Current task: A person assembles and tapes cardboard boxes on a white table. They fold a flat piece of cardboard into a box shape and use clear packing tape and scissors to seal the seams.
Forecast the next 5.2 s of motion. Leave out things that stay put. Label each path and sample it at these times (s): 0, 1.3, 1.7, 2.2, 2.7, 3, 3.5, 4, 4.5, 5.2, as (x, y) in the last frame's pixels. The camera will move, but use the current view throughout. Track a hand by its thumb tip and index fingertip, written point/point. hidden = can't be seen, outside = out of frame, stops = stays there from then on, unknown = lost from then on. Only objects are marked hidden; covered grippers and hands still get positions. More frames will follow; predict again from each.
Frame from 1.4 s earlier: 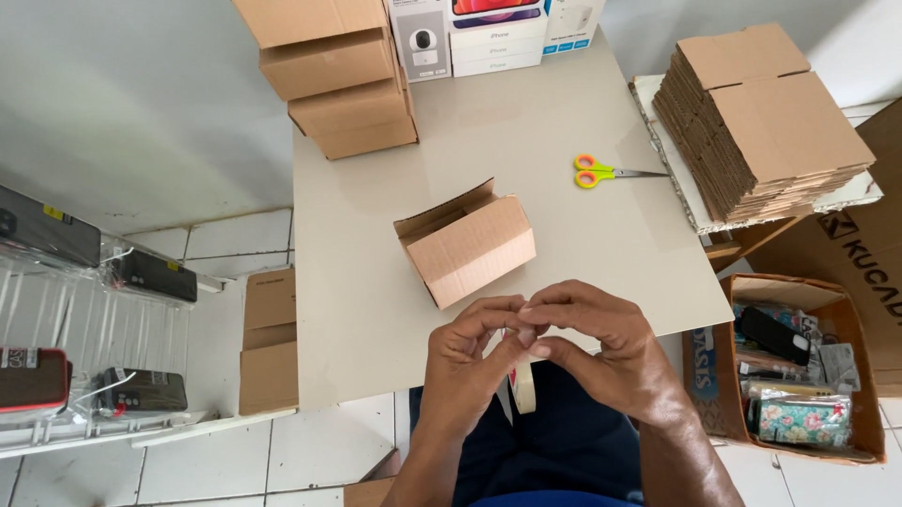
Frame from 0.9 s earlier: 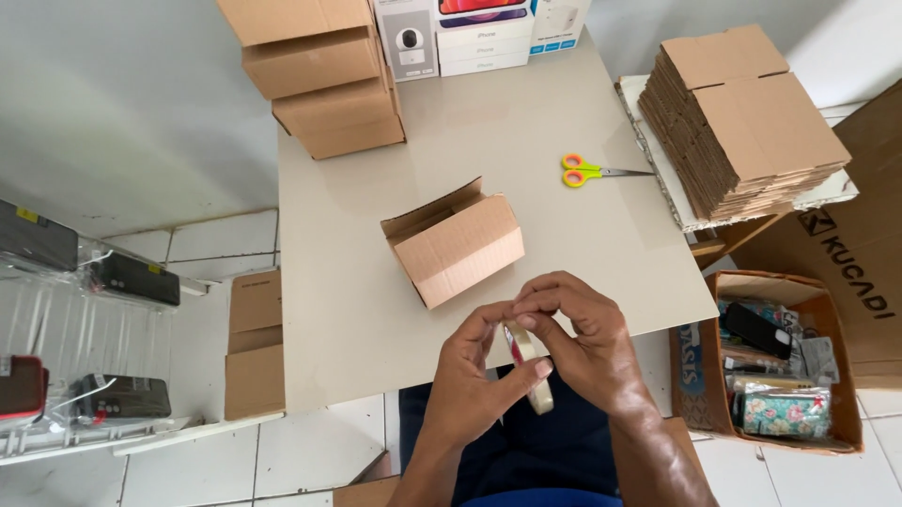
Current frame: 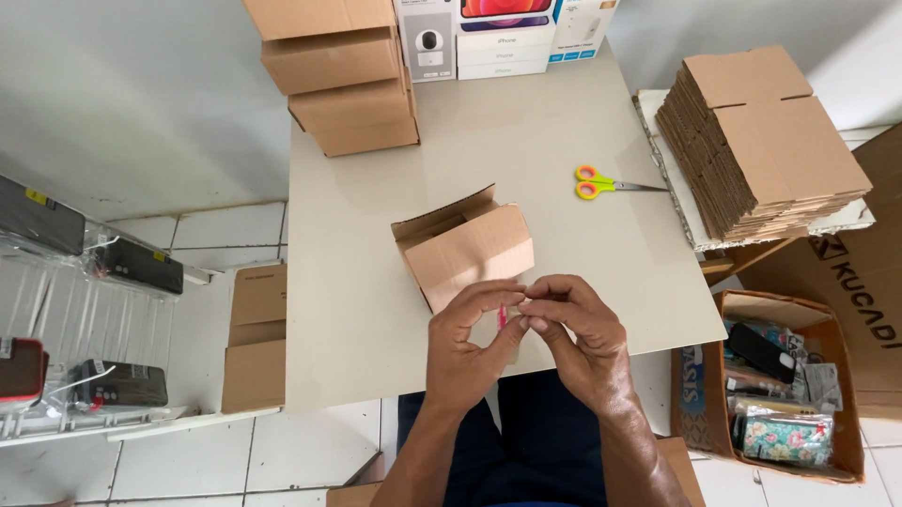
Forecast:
small brown cardboard box: (465, 251) (465, 251) (465, 251) (471, 248) (480, 265) (478, 264) (478, 269) stops
roll of clear tape: (509, 330) (520, 323) (517, 327) (561, 343) (523, 342) (520, 330) (534, 325) (578, 404) (578, 418) (565, 412)
left hand: (534, 319)/(525, 295) (525, 321)/(525, 314) (522, 320)/(519, 309) (466, 247)/(436, 198) (479, 281)/(465, 253) (474, 284)/(458, 258) (477, 284)/(460, 266) (490, 282)/(462, 272) (488, 281)/(466, 261) (500, 280)/(484, 254)
right hand: (533, 316)/(521, 309) (522, 326)/(515, 304) (531, 318)/(518, 321) (577, 327)/(566, 331) (540, 297)/(537, 311) (536, 283)/(531, 291) (534, 282)/(527, 286) (599, 361)/(588, 367) (603, 373)/(591, 379) (585, 368)/(572, 373)

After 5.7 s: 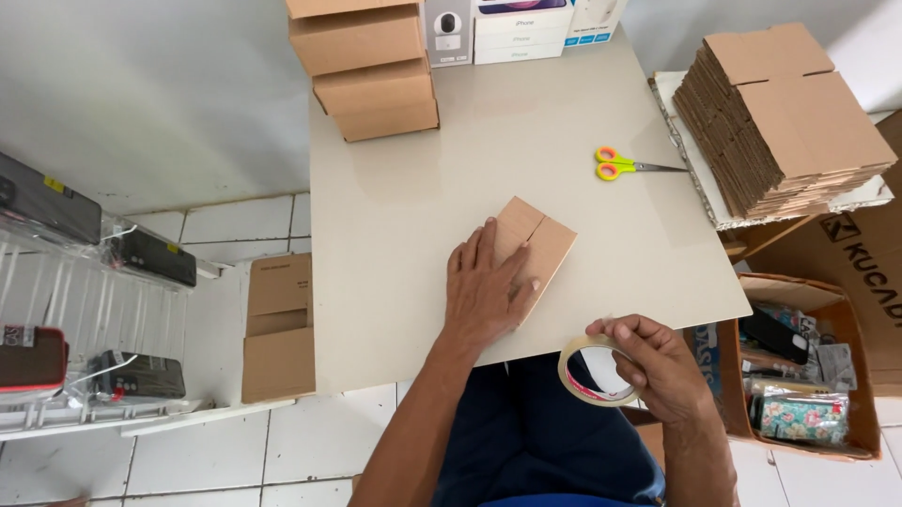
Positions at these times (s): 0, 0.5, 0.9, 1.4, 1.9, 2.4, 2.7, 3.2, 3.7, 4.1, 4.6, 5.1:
small brown cardboard box: (521, 261) (524, 258) (524, 258) (525, 256) (523, 259) (522, 263) (532, 264) (534, 262) (538, 261) (541, 268) (535, 265) (549, 269)
roll of clear tape: (598, 370) (597, 377) (598, 379) (594, 380) (594, 382) (594, 383) (583, 394) (554, 376) (674, 301) (598, 241) hidden hidden
left hand: (538, 286)/(526, 247) (541, 305)/(526, 249) (541, 304)/(523, 254) (539, 303)/(521, 256) (542, 302)/(518, 257) (551, 295)/(518, 256) (538, 285)/(530, 255) (547, 253)/(534, 251) (538, 245)/(516, 219) (535, 245)/(508, 233) (551, 304)/(509, 229) (559, 314)/(532, 250)
right hand: (615, 330)/(604, 337) (613, 337)/(603, 342) (614, 339)/(601, 343) (608, 340)/(598, 343) (607, 341)/(597, 349) (608, 342)/(598, 347) (588, 354)/(577, 368) (553, 334)/(549, 346) (673, 278)/(669, 279) (588, 223)/(591, 224) (565, 234)/(569, 241) (564, 232)/(566, 235)

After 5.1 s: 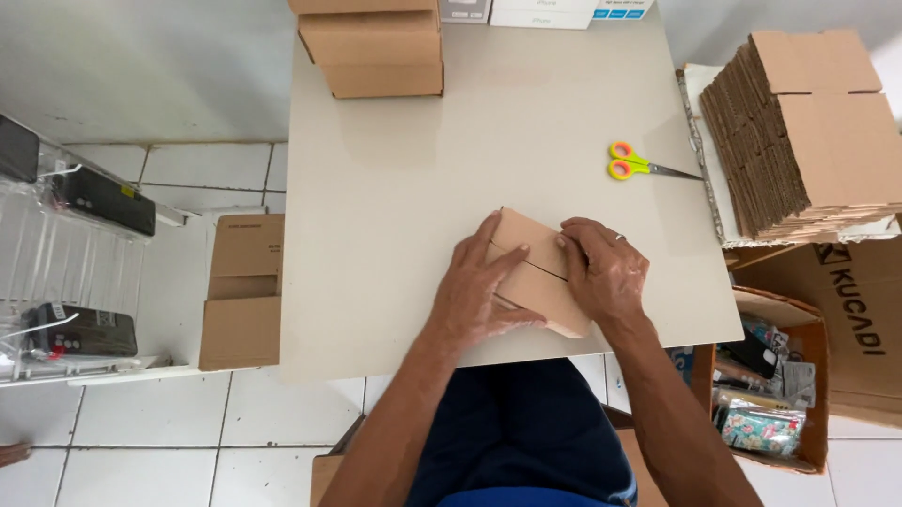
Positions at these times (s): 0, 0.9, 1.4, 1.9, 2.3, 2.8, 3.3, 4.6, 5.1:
roll of clear tape: hidden (553, 197) (553, 185) (610, 267) (555, 310) (655, 321) (647, 366) (545, 324) (544, 316)
left hand: (545, 324)/(525, 250) (527, 319)/(538, 244) (526, 326)/(537, 266) (530, 329)/(526, 258) (525, 330)/(518, 246) (523, 332)/(521, 259) (540, 306)/(527, 257) (522, 333)/(524, 262) (523, 338)/(524, 257)
right hand: (562, 234)/(563, 237) (549, 189)/(548, 192) (555, 183)/(554, 186) (611, 238)/(597, 238) (512, 279)/(514, 287) (630, 284)/(617, 295) (624, 322)/(619, 330) (524, 267)/(522, 275) (502, 277)/(504, 280)

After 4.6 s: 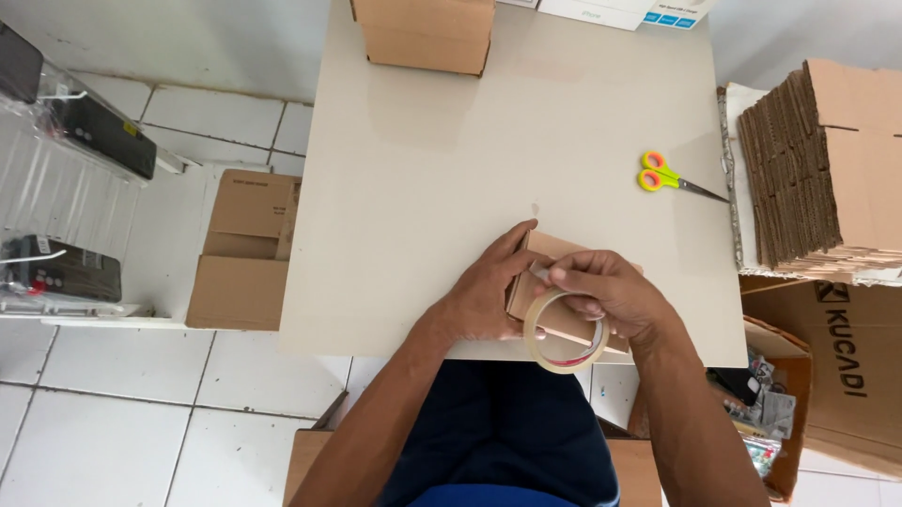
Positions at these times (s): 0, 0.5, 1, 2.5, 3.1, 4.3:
small brown cardboard box: (571, 293) (570, 291) (568, 293) (557, 295) (552, 295) (566, 296)
roll of clear tape: (565, 331) (567, 322) (576, 324) (571, 321) (574, 320) (586, 322)
left hand: (540, 337)/(551, 264) (540, 342)/(550, 259) (532, 340)/(537, 232) (485, 250)/(497, 216) (525, 310)/(520, 268) (530, 300)/(530, 254)
right hand: (551, 269)/(548, 277) (528, 277)/(529, 280) (536, 277)/(537, 281) (527, 274)/(534, 276) (526, 278)/(530, 278) (548, 281)/(544, 287)

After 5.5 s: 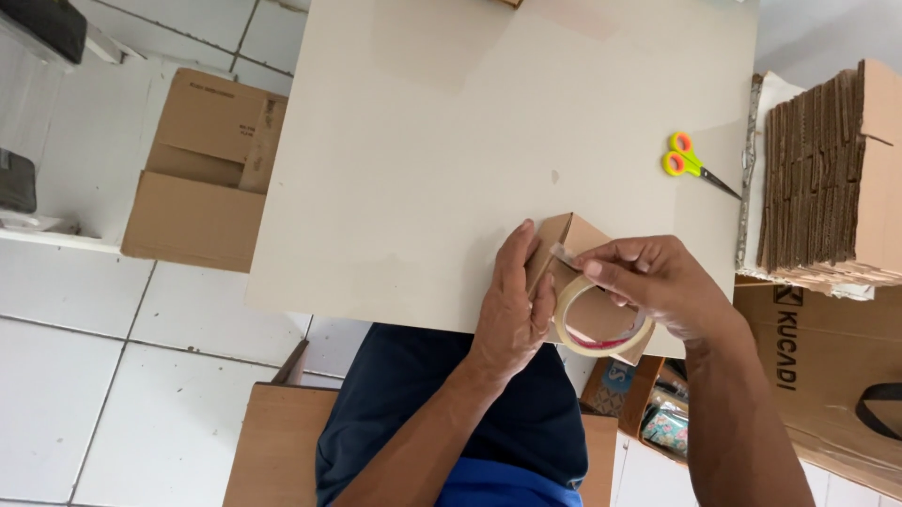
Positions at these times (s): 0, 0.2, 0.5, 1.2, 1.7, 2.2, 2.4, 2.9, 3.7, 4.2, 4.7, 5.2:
small brown cardboard box: (589, 286) (589, 289) (583, 286) (586, 291) (596, 298) (610, 315) (607, 316) (606, 315) (611, 321) (607, 320) (605, 345) (592, 347)
roll of clear tape: (603, 313) (598, 316) (594, 315) (603, 316) (610, 315) (615, 329) (616, 332) (629, 332) (652, 271) (628, 260) (629, 283) (622, 279)
left hand: (546, 277)/(530, 227) (549, 278)/(536, 231) (550, 283)/(524, 227) (546, 282)/(551, 242) (552, 282)/(557, 247) (555, 288)/(568, 256) (555, 289)/(568, 261) (554, 288)/(566, 259) (549, 294)/(567, 264) (552, 288)/(569, 262) (571, 295)/(581, 284) (606, 326)/(573, 278)
right hand: (589, 272)/(575, 269) (587, 266)/(574, 264) (563, 257)/(558, 260) (568, 261)/(565, 262) (578, 259)/(573, 275) (598, 272)/(574, 271) (598, 282)/(606, 232) (632, 331)/(632, 292) (649, 279)/(632, 224) (653, 242)/(639, 218) (657, 260)/(650, 246) (660, 260)/(652, 246)

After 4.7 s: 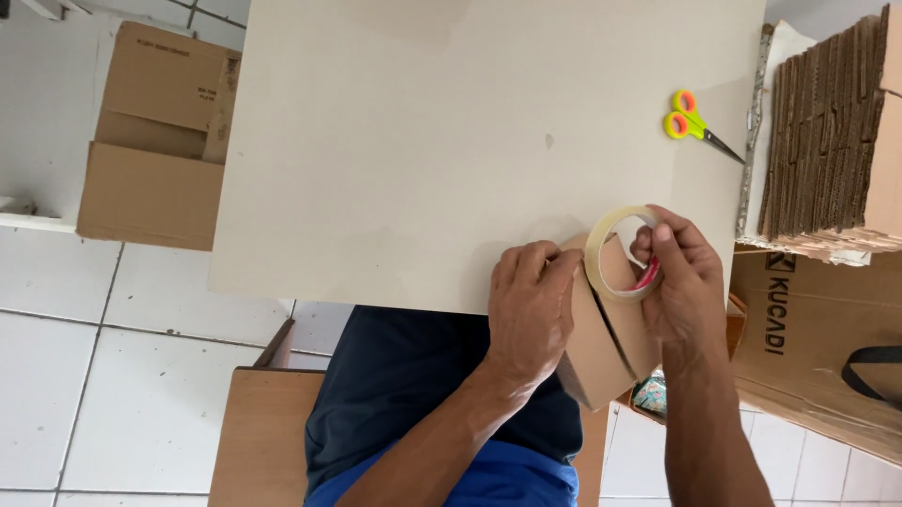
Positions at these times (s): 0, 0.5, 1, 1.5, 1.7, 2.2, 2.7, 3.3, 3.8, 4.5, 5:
small brown cardboard box: (603, 321) (590, 324) (592, 276) (593, 242) (594, 243) (589, 237) (593, 229) (594, 227) (591, 194) (594, 208) (595, 209)
roll of clear tape: (627, 253) (620, 250) (625, 181) (678, 152) (681, 192) (671, 287) (656, 286) (644, 339) (666, 289) (655, 313) (640, 308)
left hand: (567, 270)/(578, 257) (605, 301)/(569, 251) (601, 253)/(573, 202) (604, 209)/(577, 162) (603, 210)/(578, 163) (603, 209)/(579, 164) (608, 196)/(585, 152) (605, 194)/(582, 150) (595, 159)/(577, 118) (549, 153)/(574, 127) (548, 152)/(579, 134)
right hand: (658, 229)/(650, 213) (662, 229)/(653, 213) (676, 152)/(668, 133) (729, 91)/(696, 88) (721, 141)/(692, 128) (699, 284)/(693, 235) (684, 282)/(653, 296) (672, 315)/(638, 313) (668, 249)/(651, 250) (666, 275)/(647, 261) (644, 300)/(642, 275)

